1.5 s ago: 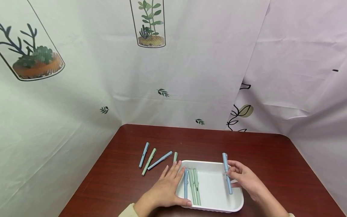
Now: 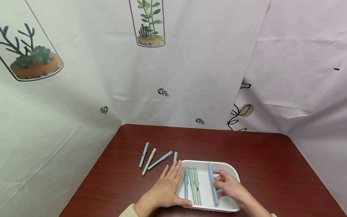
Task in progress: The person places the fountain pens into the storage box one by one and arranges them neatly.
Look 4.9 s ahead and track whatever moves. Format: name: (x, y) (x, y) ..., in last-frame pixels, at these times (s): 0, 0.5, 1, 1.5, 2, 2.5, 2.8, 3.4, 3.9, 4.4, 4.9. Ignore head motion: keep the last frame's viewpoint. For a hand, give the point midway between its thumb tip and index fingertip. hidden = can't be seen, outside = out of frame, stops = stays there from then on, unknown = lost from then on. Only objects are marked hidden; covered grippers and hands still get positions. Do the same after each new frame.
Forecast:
blue fountain pen: (213, 184) (210, 187) (206, 187) (204, 187) (204, 188) (207, 183) stops
right hand: (212, 181) (208, 184) (204, 185) (203, 186) (203, 186) (212, 178) (219, 178) (225, 179) (221, 183) (221, 183) (221, 179)

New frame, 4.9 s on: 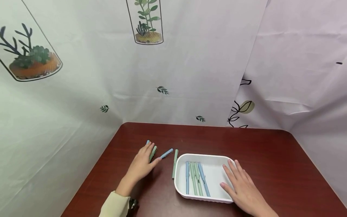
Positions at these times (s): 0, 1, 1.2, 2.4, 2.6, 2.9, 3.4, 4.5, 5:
blue fountain pen: (148, 142) (145, 152) (145, 152) (143, 153) (145, 153) (151, 154) (163, 158) (188, 166) (197, 168)
left hand: (154, 153) (141, 149) (141, 149) (140, 151) (143, 151) (151, 152) (163, 154) (188, 160) (198, 164)

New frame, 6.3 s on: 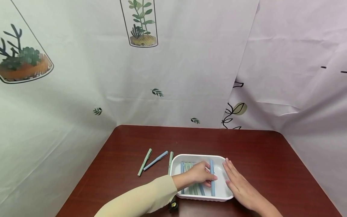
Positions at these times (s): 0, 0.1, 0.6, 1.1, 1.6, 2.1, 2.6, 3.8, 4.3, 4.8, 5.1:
blue fountain pen: (213, 177) (214, 178) (216, 179) stops
left hand: (213, 177) (215, 178) (217, 180) (220, 180) (217, 181) (203, 169) (174, 151) (141, 156) stops

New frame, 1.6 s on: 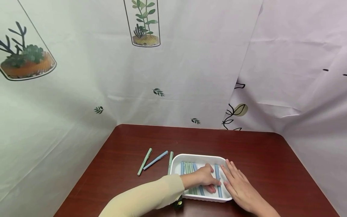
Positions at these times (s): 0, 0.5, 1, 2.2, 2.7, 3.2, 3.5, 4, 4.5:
green fountain pen: (145, 162) (145, 162) (145, 162) (144, 162) (145, 162) (144, 162) (144, 158) (150, 155) (158, 155)
left hand: (217, 181) (203, 170) (174, 151) (141, 156) (143, 158) (142, 159) (141, 157) (149, 154) (156, 152)

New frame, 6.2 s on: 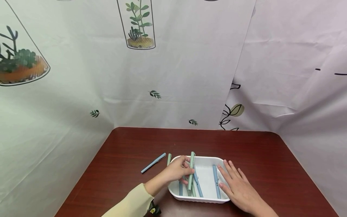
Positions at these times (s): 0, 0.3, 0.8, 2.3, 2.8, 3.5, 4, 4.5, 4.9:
green fountain pen: (191, 171) (196, 172) (203, 177) (211, 182) stops
left hand: (192, 169) (197, 170) (204, 176) (211, 183) (209, 181) (200, 174) (187, 169) (169, 160) (159, 157)

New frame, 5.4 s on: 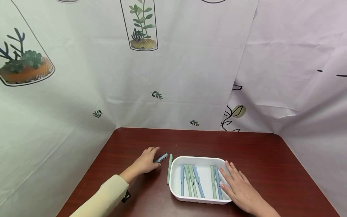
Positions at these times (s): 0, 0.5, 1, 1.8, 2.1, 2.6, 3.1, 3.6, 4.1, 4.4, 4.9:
blue fountain pen: (156, 162) (156, 163) (156, 163) (161, 164) (165, 165) (177, 169) (185, 172) (191, 175) (195, 177) (198, 178) (202, 179)
left hand: (157, 158) (156, 160) (156, 163) (159, 164) (163, 164) (175, 168) (185, 171) (191, 174) (195, 175) (199, 176) (203, 178)

